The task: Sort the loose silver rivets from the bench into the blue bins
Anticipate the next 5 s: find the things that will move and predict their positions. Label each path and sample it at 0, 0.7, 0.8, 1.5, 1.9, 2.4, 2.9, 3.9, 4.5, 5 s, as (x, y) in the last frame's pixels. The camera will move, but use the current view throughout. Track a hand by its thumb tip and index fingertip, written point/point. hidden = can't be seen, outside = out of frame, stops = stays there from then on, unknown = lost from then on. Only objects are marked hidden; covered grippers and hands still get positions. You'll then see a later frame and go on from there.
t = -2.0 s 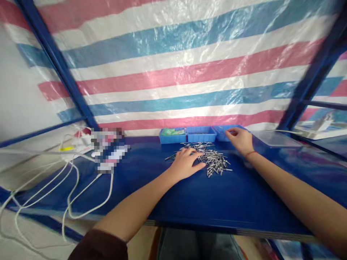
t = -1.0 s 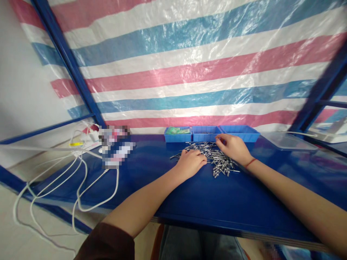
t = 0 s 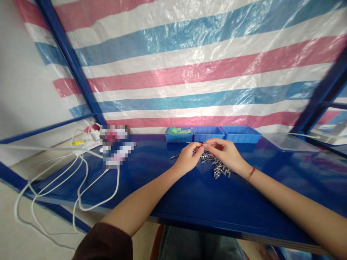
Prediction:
silver rivet: (204, 145) (202, 145) (202, 145) (234, 133) hidden hidden hidden hidden hidden hidden
left hand: (203, 148)/(205, 148) (203, 147)/(201, 147) (202, 147)/(200, 146) (211, 165)/(211, 162) (208, 164)/(208, 161) (203, 160)/(202, 162) (203, 152)/(203, 154) (204, 149)/(206, 149) (206, 149)/(207, 148) (203, 147)/(201, 146)
right hand: (204, 146)/(203, 145) (206, 146)/(203, 146) (206, 146)/(203, 146) (237, 131)/(236, 135) (227, 134)/(228, 134) (217, 141)/(215, 141) (210, 147)/(207, 147) (205, 147)/(203, 146) stops

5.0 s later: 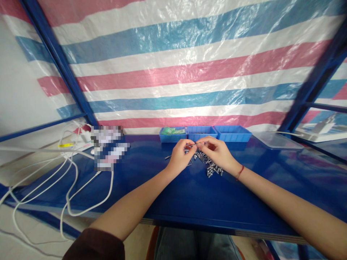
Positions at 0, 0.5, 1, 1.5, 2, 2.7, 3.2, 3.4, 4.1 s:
silver rivet: (194, 144) (205, 132) hidden hidden hidden hidden hidden hidden hidden
silver rivet: hidden hidden hidden (176, 149) (197, 145) (196, 144) (192, 144) (193, 145) hidden
left hand: (196, 147)/(194, 146) (196, 148)/(194, 141) (170, 153)/(171, 154) (174, 150)/(176, 152) (196, 146)/(197, 147) (199, 146)/(198, 147) (195, 146)/(193, 145) (194, 144)/(192, 145) (201, 165)/(202, 162)
right hand: (198, 145)/(196, 145) (209, 135)/(207, 139) (227, 130)/(231, 128) (207, 141)/(207, 143) (199, 144)/(196, 142) (198, 145)/(196, 144) (200, 146)/(197, 147) (198, 147)/(196, 150) (238, 129)/(234, 134)

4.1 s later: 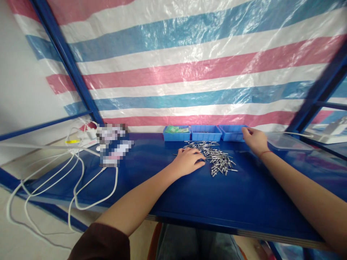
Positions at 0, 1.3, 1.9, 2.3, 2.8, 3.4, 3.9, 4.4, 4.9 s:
silver rivet: hidden (202, 144) (202, 144) (202, 143) (202, 144) (200, 143) (230, 127) hidden hidden
left hand: (206, 164)/(206, 161) (203, 149)/(205, 147) (204, 146)/(204, 145) (205, 145)/(205, 146) (205, 146)/(205, 146) (203, 144)/(200, 142) (206, 155)/(207, 153) (207, 163)/(207, 164) (206, 152)/(209, 151)
right hand: (244, 129)/(240, 133) (204, 146)/(201, 144) (203, 144)/(204, 145) (204, 143)/(203, 143) (204, 145)/(202, 144) (205, 145)/(202, 146) (228, 129)/(228, 133) (223, 132)/(222, 133) (204, 142)/(206, 154)

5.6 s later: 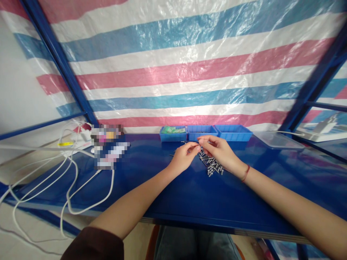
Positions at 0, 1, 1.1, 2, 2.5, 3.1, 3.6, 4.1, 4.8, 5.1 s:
silver rivet: (199, 144) (198, 143) (197, 144) (227, 129) hidden hidden hidden hidden hidden hidden
silver rivet: hidden hidden hidden hidden hidden (196, 146) (196, 144) (196, 143) (197, 142) (221, 128)
left hand: (199, 148)/(201, 148) (201, 146)/(201, 146) (200, 146)/(199, 146) (199, 160)/(193, 152) (189, 157)/(189, 160) (196, 149)/(197, 151) (199, 147)/(200, 147) (199, 148)/(200, 147) (198, 146)/(198, 146) (196, 156)/(194, 153)
right hand: (200, 141)/(198, 141) (199, 144)/(197, 144) (200, 144)/(197, 144) (227, 129)/(227, 136) (218, 134)/(217, 133) (199, 146)/(197, 146) (199, 145)/(196, 144) (199, 144)/(196, 144) (201, 144)/(199, 147) (222, 129)/(222, 134)

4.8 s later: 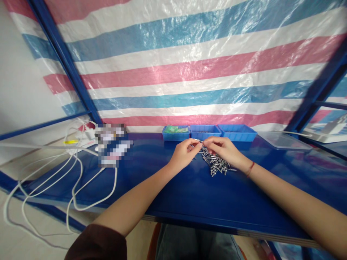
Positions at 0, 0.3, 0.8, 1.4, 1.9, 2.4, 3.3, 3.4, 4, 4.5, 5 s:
silver rivet: (200, 142) (224, 128) hidden hidden hidden hidden hidden hidden hidden hidden hidden
silver rivet: hidden hidden hidden (200, 143) (204, 142) (202, 141) (220, 128) (228, 131) hidden hidden hidden
left hand: (201, 146)/(201, 145) (199, 155)/(197, 153) (196, 157)/(195, 160) (202, 145)/(198, 146) (204, 147)/(202, 146) (201, 143)/(203, 145) (199, 151)/(197, 145) (198, 155)/(196, 151) (195, 156)/(198, 156) (196, 141)/(199, 139) (202, 147)/(204, 146)
right hand: (205, 143)/(202, 147) (225, 129)/(226, 134) (221, 132)/(221, 132) (202, 144)/(198, 145) (205, 140)/(204, 141) (204, 142)/(202, 141) (224, 130)/(222, 133) (232, 129)/(230, 131) (222, 132)/(221, 135) (198, 150)/(197, 154) (203, 142)/(202, 144)

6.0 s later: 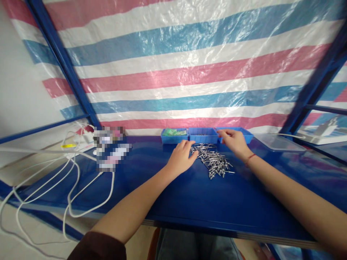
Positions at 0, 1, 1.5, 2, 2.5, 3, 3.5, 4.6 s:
silver rivet: hidden (193, 149) (200, 147) (199, 146) (198, 143) (229, 134) hidden hidden
silver rivet: hidden hidden hidden hidden hidden hidden (192, 159) (198, 146)
left hand: (198, 153)/(196, 143) (192, 150)/(192, 153) (198, 151)/(200, 151) (200, 151)/(201, 150) (200, 149)/(197, 144) (192, 163)/(190, 161) (190, 160)/(191, 163) (199, 150)/(202, 149)
right hand: (219, 130)/(218, 136) (204, 149)/(203, 148) (202, 146)/(200, 146) (200, 148)/(199, 147) (204, 144)/(203, 149) (232, 130)/(233, 138) (216, 136)/(213, 139) (199, 147)/(198, 147)

